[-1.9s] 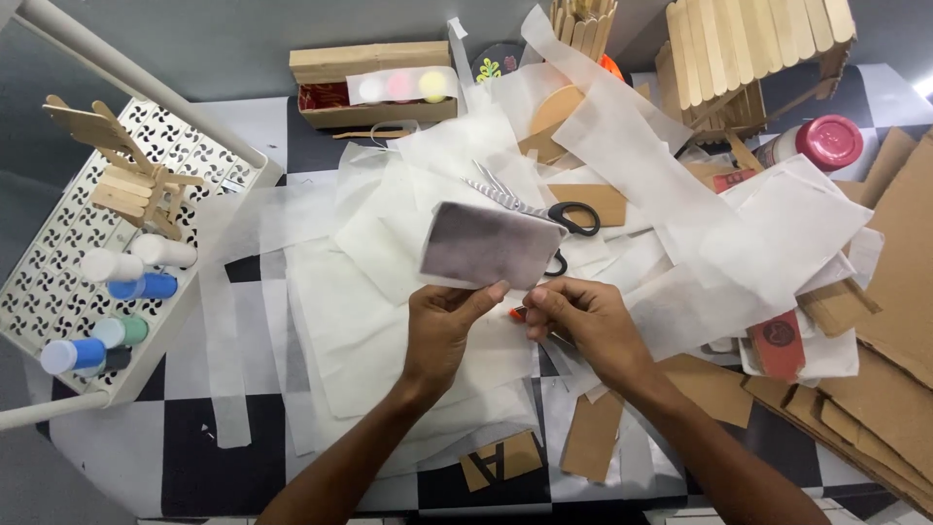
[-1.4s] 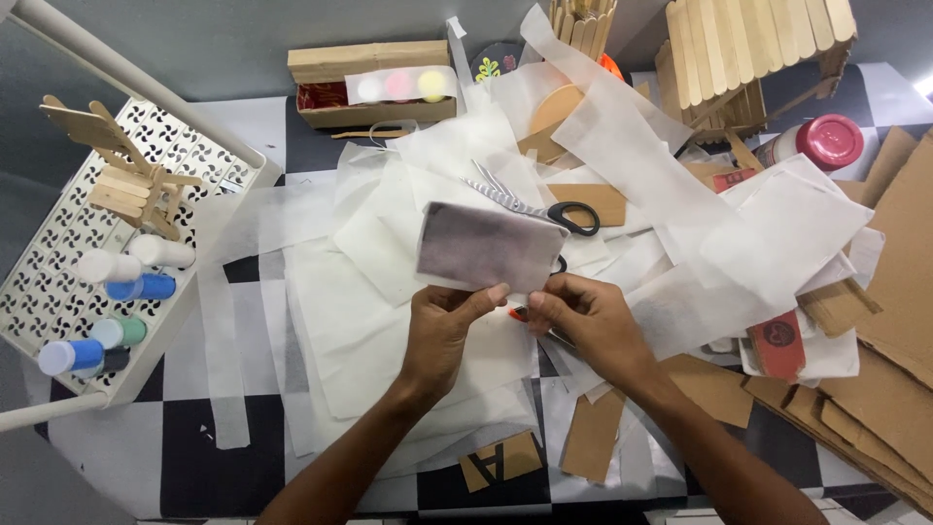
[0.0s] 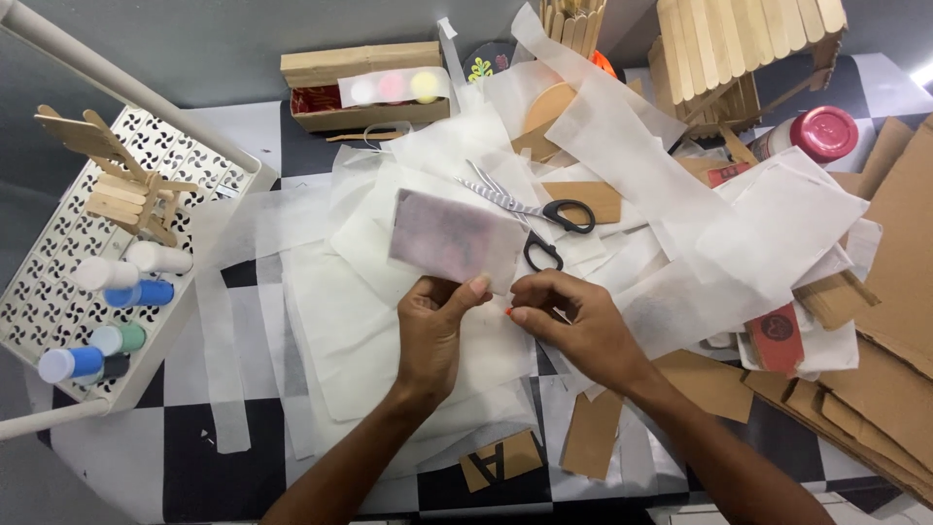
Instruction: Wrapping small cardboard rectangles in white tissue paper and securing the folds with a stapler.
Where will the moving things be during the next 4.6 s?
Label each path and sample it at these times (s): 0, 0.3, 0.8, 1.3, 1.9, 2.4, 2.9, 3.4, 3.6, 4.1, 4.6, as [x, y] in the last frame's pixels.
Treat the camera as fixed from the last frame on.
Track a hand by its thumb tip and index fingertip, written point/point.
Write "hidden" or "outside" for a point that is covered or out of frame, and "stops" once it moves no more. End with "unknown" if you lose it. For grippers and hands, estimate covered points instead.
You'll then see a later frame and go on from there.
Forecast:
tissue-wrapped pink cardboard rectangle: [456, 241] [466, 250] [466, 256] [469, 263] [473, 258] [474, 276] [441, 256] [447, 258] [451, 259] [447, 256] [463, 268]
metal stapler with orange tips: [545, 319] [545, 319] [545, 319] [545, 319] [545, 319] [545, 319] [540, 317] [539, 331] [544, 326] [577, 309] [549, 336]
left hand: [488, 281]/[472, 274] [497, 286]/[480, 278] [493, 290]/[484, 279] [504, 297]/[490, 277] [510, 294]/[499, 284] [511, 305]/[502, 305] [488, 289]/[475, 305] [495, 290]/[480, 307] [498, 289]/[482, 304] [487, 290]/[472, 289] [503, 301]/[486, 296]
right hand: [513, 314]/[511, 291] [513, 307]/[522, 298] [519, 301]/[515, 296] [520, 303]/[520, 305] [522, 304]/[522, 310] [523, 303]/[524, 314] [522, 330]/[542, 291] [519, 308]/[508, 308] [527, 293]/[507, 306] [552, 257]/[548, 322] [518, 294]/[527, 336]

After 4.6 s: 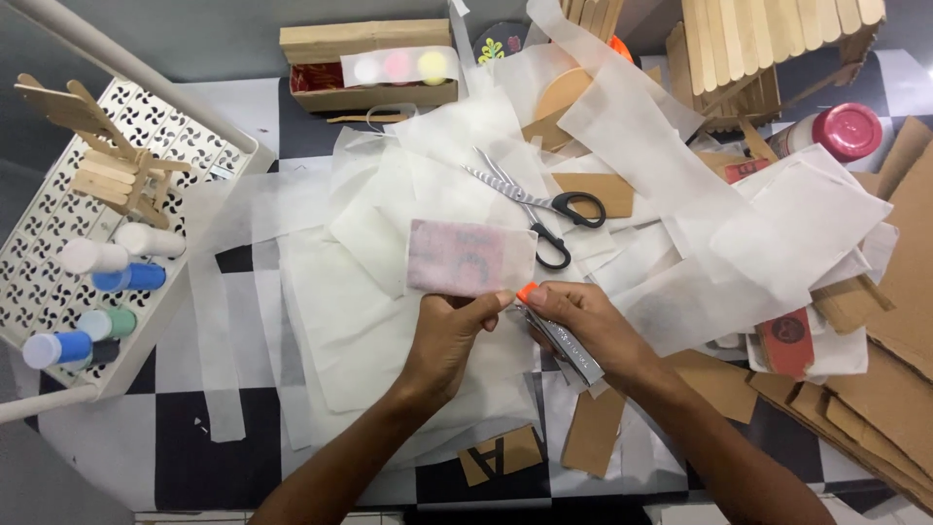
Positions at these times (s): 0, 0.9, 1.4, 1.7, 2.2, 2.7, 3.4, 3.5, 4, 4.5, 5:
tissue-wrapped pink cardboard rectangle: [469, 260] [479, 267] [479, 269] [479, 269] [481, 263] [484, 271] [456, 254] [467, 258] [519, 231] [509, 246] [516, 252]
metal stapler with orange tips: [561, 335] [566, 331] [564, 336] [564, 335] [565, 338] [567, 339] [567, 284] [565, 285] [610, 262] [600, 267] [580, 293]
left hand: [510, 295]/[492, 290] [519, 306]/[503, 299] [520, 305]/[503, 298] [518, 306]/[503, 301] [509, 302]/[502, 294] [513, 304]/[503, 290] [494, 287]/[476, 262] [508, 285]/[487, 255] [485, 269]/[476, 253] [486, 274]/[478, 264] [526, 293]/[512, 277]
right hand: [527, 289]/[534, 332] [526, 281]/[530, 328] [525, 288]/[527, 326] [527, 291]/[527, 324] [523, 293]/[525, 326] [522, 294]/[528, 326] [556, 278]/[548, 266] [528, 299]/[545, 266] [568, 269]/[599, 241] [559, 282]/[581, 249] [535, 289]/[552, 272]

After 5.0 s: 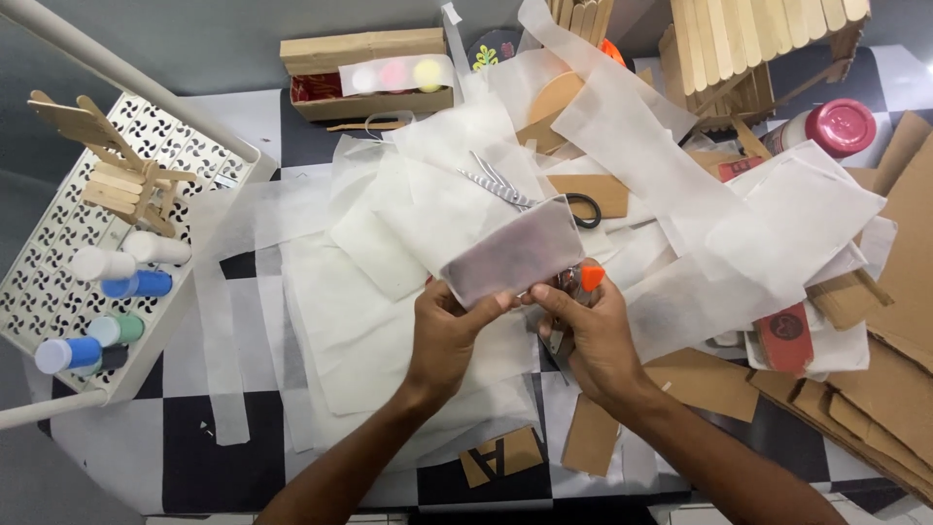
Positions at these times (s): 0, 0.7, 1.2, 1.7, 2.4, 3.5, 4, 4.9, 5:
tissue-wrapped pink cardboard rectangle: [512, 254] [513, 260] [510, 262] [499, 262] [504, 267] [493, 263] [502, 270] stops
metal stapler with orange tips: [576, 293] [581, 298] [581, 298] [555, 329] [557, 330] [567, 323] [557, 330] [564, 334] [564, 334]
left hand: [521, 293]/[508, 279] [525, 297]/[512, 280] [525, 306]/[508, 272] [517, 297]/[497, 268] [522, 299]/[503, 278] [509, 292]/[486, 277] [518, 303]/[502, 287] [517, 308]/[504, 294] [517, 310]/[505, 296]
right hand: [532, 291]/[549, 273] [532, 296]/[562, 271] [532, 291]/[557, 272] [529, 284]/[529, 318] [526, 286]/[542, 320] [534, 263]/[529, 320] [517, 283]/[532, 320] [525, 291]/[532, 324] [524, 292]/[535, 323]

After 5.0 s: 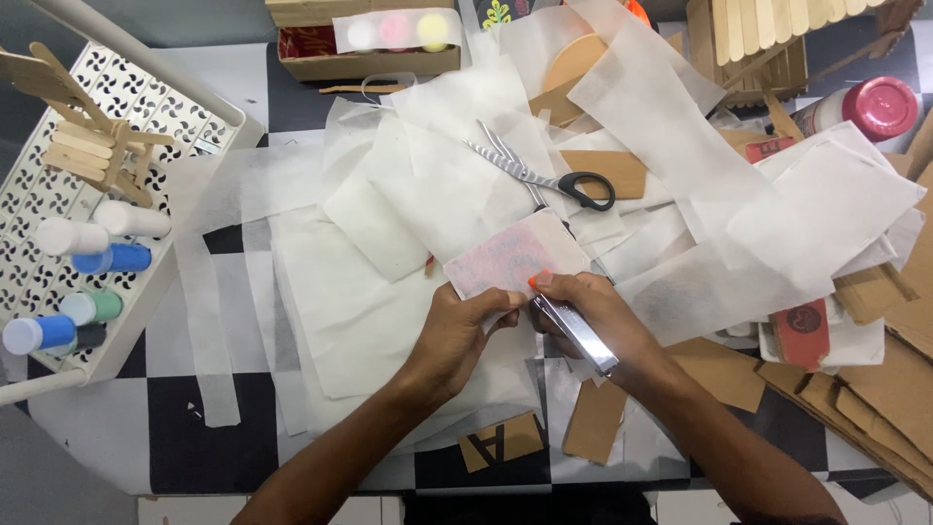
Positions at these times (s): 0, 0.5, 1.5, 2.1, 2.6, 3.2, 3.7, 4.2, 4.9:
tissue-wrapped pink cardboard rectangle: [515, 258] [516, 261] [519, 260] [496, 225] [521, 242] [513, 210] [501, 222] [511, 223] [531, 237]
metal stapler with orange tips: [573, 324] [575, 325] [573, 330] [589, 275] [592, 283] [592, 288] [610, 281] stops
left hand: [525, 298]/[511, 282] [528, 296]/[515, 284] [528, 296]/[517, 281] [519, 265]/[499, 246] [534, 293]/[521, 276] [505, 265]/[499, 245] [519, 278]/[514, 260] [521, 284]/[513, 255] [535, 290]/[527, 270]
right hand: [532, 278]/[542, 311] [532, 275]/[540, 310] [530, 277]/[543, 315] [537, 292]/[559, 260] [530, 294]/[561, 268] [532, 293]/[559, 269] [550, 277]/[576, 260] stops

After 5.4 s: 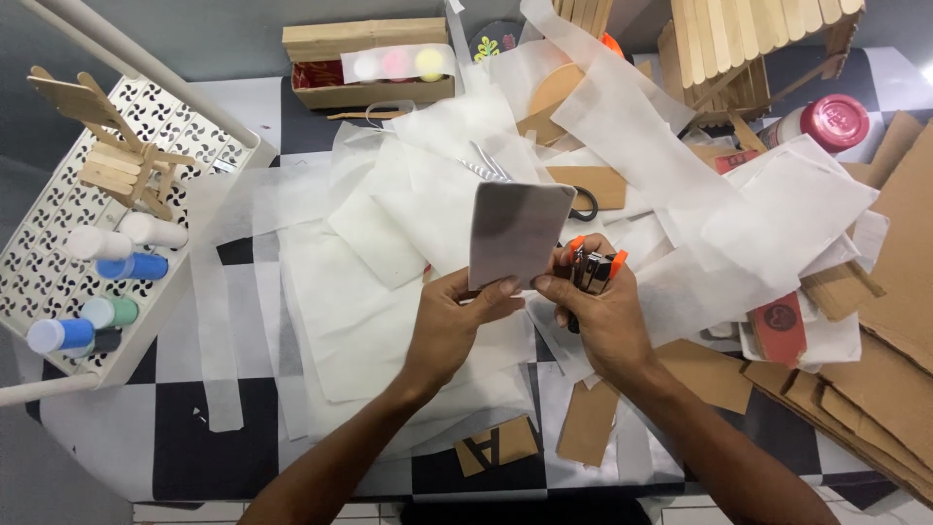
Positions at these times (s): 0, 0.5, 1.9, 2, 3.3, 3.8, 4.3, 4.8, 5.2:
tissue-wrapped pink cardboard rectangle: [519, 236] [512, 230] [499, 238] [500, 238] [510, 239] [492, 231] [485, 235] [480, 233] [485, 238]
metal stapler with orange tips: [590, 273] [589, 274] [594, 284] [593, 284] [599, 282] [579, 280] [557, 310] [556, 321] [550, 322]
left hand: [525, 278]/[524, 268] [527, 273]/[528, 270] [513, 286]/[522, 283] [513, 285]/[522, 282] [526, 285]/[532, 278] [528, 289]/[521, 279] [520, 287]/[509, 280] stops
right hand: [538, 277]/[564, 259] [532, 278]/[564, 263] [539, 289]/[557, 277] [539, 286]/[559, 275] [536, 288]/[562, 273] [533, 287]/[549, 279] [541, 264]/[528, 298] [527, 272]/[532, 306] [516, 274]/[525, 310]

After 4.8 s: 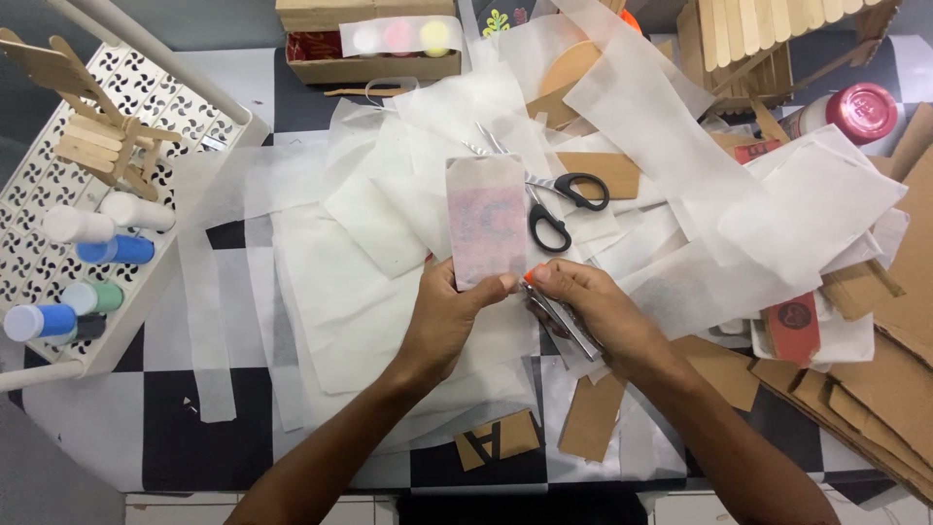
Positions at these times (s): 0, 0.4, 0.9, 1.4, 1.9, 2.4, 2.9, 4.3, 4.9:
tissue-wrapped pink cardboard rectangle: [485, 222] [490, 228] [495, 233] [500, 239] [506, 239] [507, 228] [466, 196] [318, 166] [258, 170]
metal stapler with orange tips: [563, 315] [557, 316] [558, 320] [562, 323] [565, 326] [566, 326] [545, 299] [557, 332] hidden
left hand: [532, 273]/[519, 267] [526, 278]/[516, 273] [514, 269]/[514, 267] [515, 276]/[517, 274] [507, 275]/[514, 282] [505, 267]/[514, 272] [472, 245]/[479, 254] [280, 163]/[283, 160] [214, 164]/[232, 169]
right hand: [534, 264]/[538, 299] [522, 266]/[531, 303] [523, 268]/[523, 306] [521, 270]/[523, 310] [520, 274]/[528, 310] [517, 271]/[521, 306] [519, 308]/[552, 282] [691, 211]/[693, 198] [475, 299]/[468, 264]

